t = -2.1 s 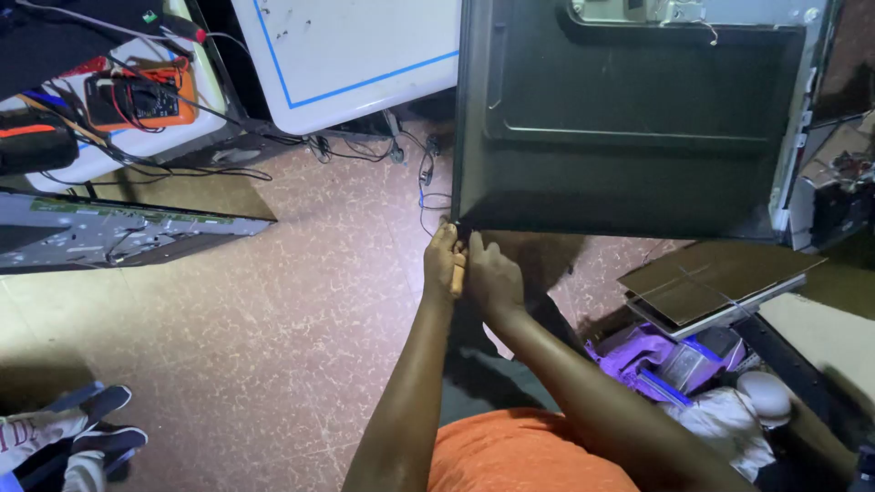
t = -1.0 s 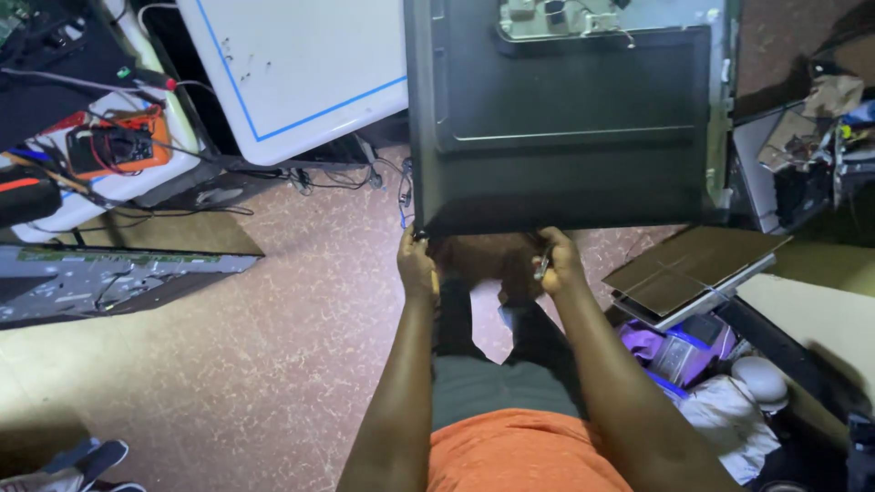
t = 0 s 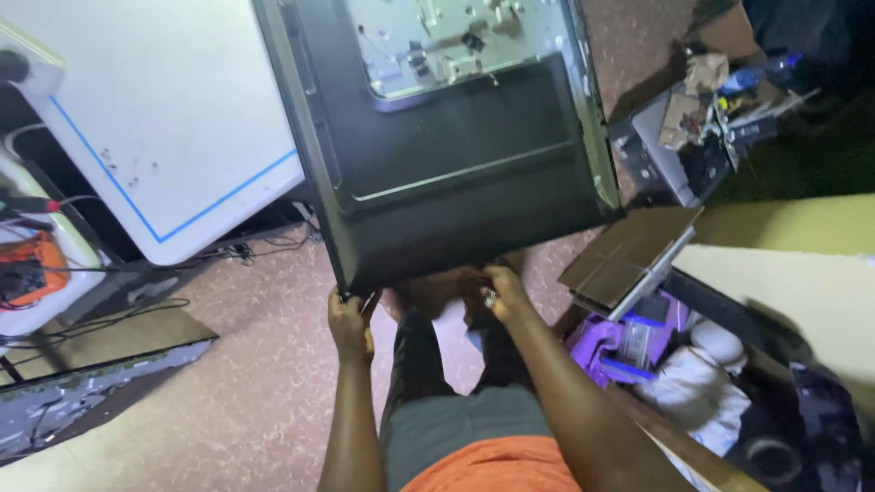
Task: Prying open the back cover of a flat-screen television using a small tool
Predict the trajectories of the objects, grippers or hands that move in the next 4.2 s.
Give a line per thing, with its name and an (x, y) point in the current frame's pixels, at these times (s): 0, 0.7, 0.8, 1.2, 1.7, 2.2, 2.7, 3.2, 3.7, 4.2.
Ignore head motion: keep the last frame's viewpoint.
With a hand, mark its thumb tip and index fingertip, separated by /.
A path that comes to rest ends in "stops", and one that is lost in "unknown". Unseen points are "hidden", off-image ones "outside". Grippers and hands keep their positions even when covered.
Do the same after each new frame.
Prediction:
black flat-screen television: (451, 89) (434, 47) (443, 60) (455, 96) (413, 54) (412, 43) (413, 58) (389, 29) (387, 36) (390, 60)
orange-handled screwdriver: (368, 325) hidden hidden hidden hidden hidden hidden (430, 210) hidden hidden
thin metal pry tool: (489, 297) (562, 289) (586, 298) (628, 304) hidden hidden hidden (662, 42) (645, 179) (631, 183)
left hand: (365, 298)/(348, 277) (373, 263)/(374, 262) (393, 286)/(395, 289) (437, 328)/(435, 338) (472, 272)/(471, 267) (460, 240)/(470, 232) (385, 189)/(367, 178) (411, 175)/(398, 170) (587, 233)/(591, 224) (596, 231)/(588, 228)
right hand: (479, 265)/(481, 266) (548, 258)/(554, 258) (574, 272)/(572, 267) (613, 282)/(615, 268) (618, 173)/(626, 165) (650, 150)/(648, 145) (651, 162)/(651, 158) (642, 37)/(640, 24) (621, 180)/(628, 183) (625, 196)/(628, 196)

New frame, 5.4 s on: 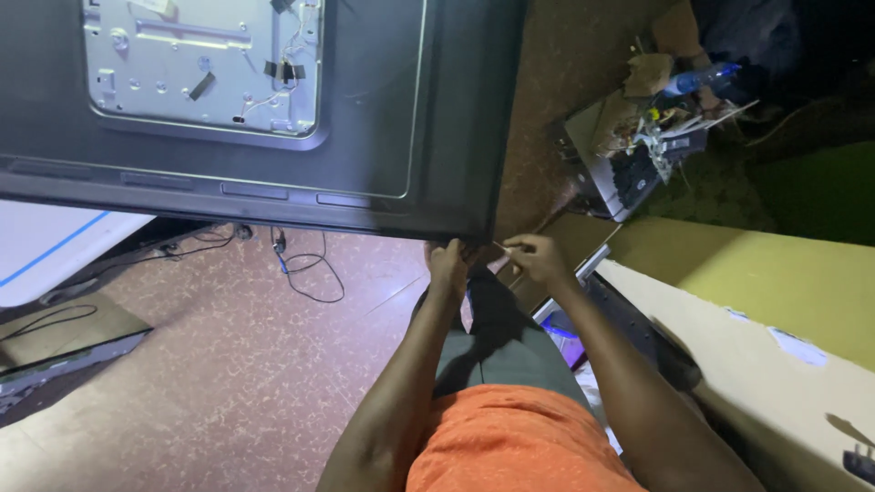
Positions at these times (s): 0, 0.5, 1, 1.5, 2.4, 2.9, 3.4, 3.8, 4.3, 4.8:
black flat-screen television: (239, 82) (236, 85) (228, 96) (224, 98) (229, 90) (228, 90) (244, 88) (245, 79) (237, 65) (225, 62)
orange-handled screwdriver: hidden hidden hidden hidden (400, 249) (387, 253) (388, 256) (326, 259) (314, 260) (301, 261)
thin metal pry tool: (506, 250) (498, 253) (483, 253) (473, 258) (454, 269) (421, 240) (421, 248) (376, 253) (349, 240) (340, 226)
left hand: (468, 235)/(457, 233) (478, 247)/(471, 247) (432, 232)/(428, 230) (436, 226)/(436, 226) (396, 236)/(382, 221) (377, 226)/(371, 216) (380, 232)/(369, 217) (312, 219)/(301, 212) (332, 217)/(336, 207) (313, 210)/(312, 212)
right hand: (508, 252)/(504, 241) (497, 258)/(490, 246) (489, 262)/(481, 249) (477, 245)/(478, 247) (461, 279)/(451, 261) (431, 242)/(426, 241) (418, 268)/(416, 253) (383, 265)/(368, 245) (351, 249)/(345, 233) (342, 233)/(342, 228)

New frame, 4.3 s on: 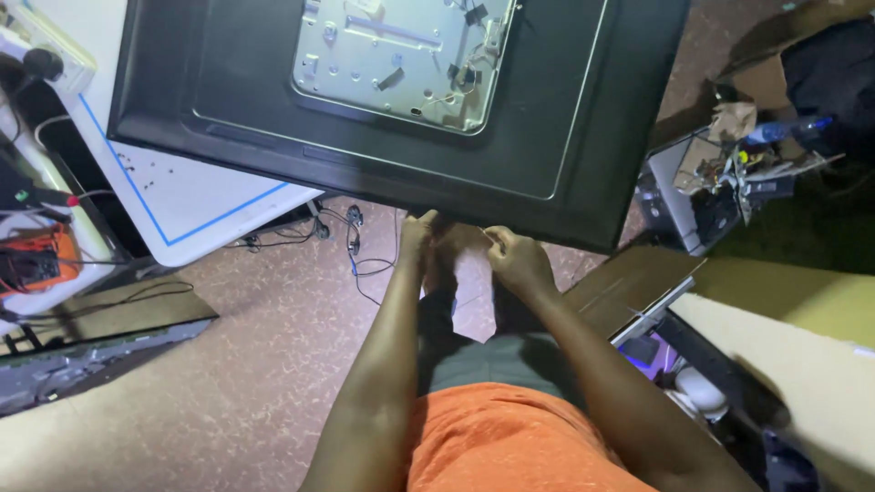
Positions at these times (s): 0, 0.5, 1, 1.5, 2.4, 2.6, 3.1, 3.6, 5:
black flat-screen television: (396, 75) (388, 71) (386, 72) (390, 69) (394, 70) (397, 72) (405, 70) (436, 68) (437, 70)
orange-handled screwdriver: (430, 258) (417, 258) (404, 258) (405, 249) (388, 245) (384, 244) (380, 234) (418, 246) (411, 240)
thin metal pry tool: (491, 238) (477, 225) (467, 233) (477, 211) (454, 221) (429, 218) (410, 210) (449, 210) hidden
left hand: (450, 220)/(455, 211) (437, 211)/(432, 214) (412, 213)/(417, 208) (405, 204)/(398, 203) (420, 216)/(412, 217) (388, 199)/(373, 190) (376, 189)/(368, 184) (423, 192)/(427, 206) (410, 200)/(407, 205)
right hand: (494, 245)/(485, 231) (482, 231)/(476, 227) (465, 257)/(468, 236) (473, 219)/(472, 217) (459, 231)/(458, 225) (431, 226)/(425, 214) (409, 217)/(406, 204) (451, 218)/(447, 204) (435, 210)/(447, 212)

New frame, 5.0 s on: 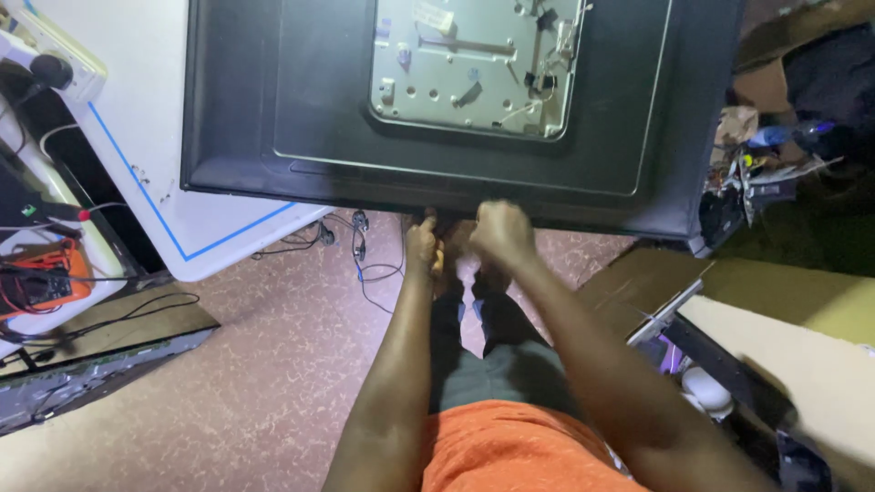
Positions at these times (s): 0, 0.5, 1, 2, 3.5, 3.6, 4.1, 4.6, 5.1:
black flat-screen television: (468, 85) (470, 87) (469, 88) (478, 87) (471, 56) stops
orange-handled screwdriver: (439, 254) (440, 257) (441, 257) (380, 260) (414, 266) (415, 263) (435, 263) stops
thin metal pry tool: hidden (493, 219) (483, 244) (582, 258) (573, 235) (540, 240) (476, 232) (472, 226) (470, 224)
left hand: (438, 215)/(434, 219) (439, 218)/(435, 223) (439, 222)/(434, 227) (375, 214)/(371, 207) (395, 233)/(390, 230) (399, 230)/(393, 228) (429, 224)/(421, 220) stops
right hand: (473, 228)/(484, 230) (495, 222)/(490, 221) (485, 247)/(483, 232) (585, 233)/(589, 229) (554, 222)/(556, 218) (535, 258)/(531, 233) (477, 234)/(470, 223) (476, 230)/(468, 220) (455, 225)/(462, 216)

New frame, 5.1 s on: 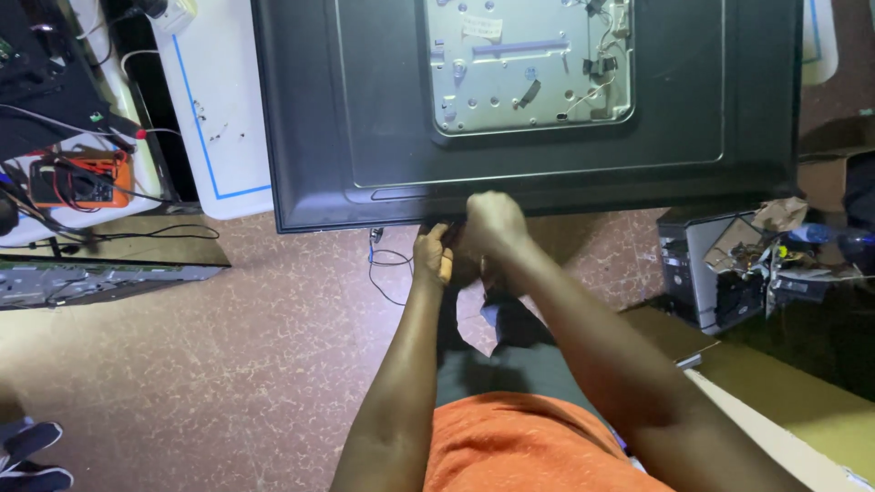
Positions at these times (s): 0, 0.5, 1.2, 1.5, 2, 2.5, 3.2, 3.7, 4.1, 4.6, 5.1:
orange-handled screwdriver: (446, 260) (447, 263) (457, 253) (460, 257) (459, 258) (459, 256) (444, 259) (437, 258) (438, 263) (440, 263) (428, 270)
thin metal pry tool: (481, 232) (480, 230) (494, 230) (491, 218) (486, 234) (488, 228) (487, 241) (474, 232) (471, 238) (466, 245) (461, 253)
left hand: (450, 222)/(441, 219) (452, 226)/(443, 228) (455, 219)/(446, 220) (455, 221)/(442, 216) (456, 220)/(446, 217) (458, 214)/(452, 214) (446, 221)/(441, 217) (435, 226)/(431, 225) (439, 227)/(432, 224) (442, 226)/(432, 227) (440, 221)/(424, 209)
right hand: (467, 229)/(476, 222) (480, 230)/(479, 228) (492, 229)/(488, 223) (492, 216)/(493, 220) (486, 235)/(485, 231) (485, 228)/(487, 227) (488, 239)/(488, 230) (473, 232)/(468, 224) (470, 237)/(473, 232) (460, 231)/(468, 226) (457, 244)/(461, 235)

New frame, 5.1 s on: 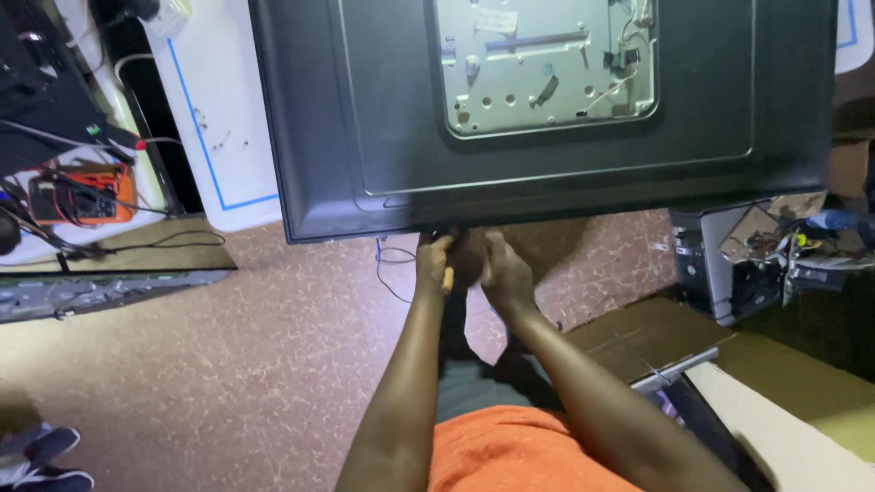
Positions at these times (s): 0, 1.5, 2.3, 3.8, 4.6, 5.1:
black flat-screen television: (547, 71) (552, 69) (554, 72) (580, 53) (597, 27) (595, 39)
orange-handled screwdriver: (448, 275) (407, 273) (404, 267) (384, 304) (414, 293) (423, 297)
thin metal pry tool: (485, 260) hidden hidden (652, 213) (482, 253) (472, 267)
left hand: (460, 225)/(442, 212) (407, 236)/(395, 224) (401, 232)/(389, 220) (376, 271)/(359, 267) (407, 261)/(390, 251) (416, 260)/(402, 259)
right hand: (481, 251)/(485, 241) (438, 252)/(442, 241) (411, 213)/(417, 209) (649, 182)/(659, 176) (485, 266)/(475, 247) (473, 279)/(463, 261)

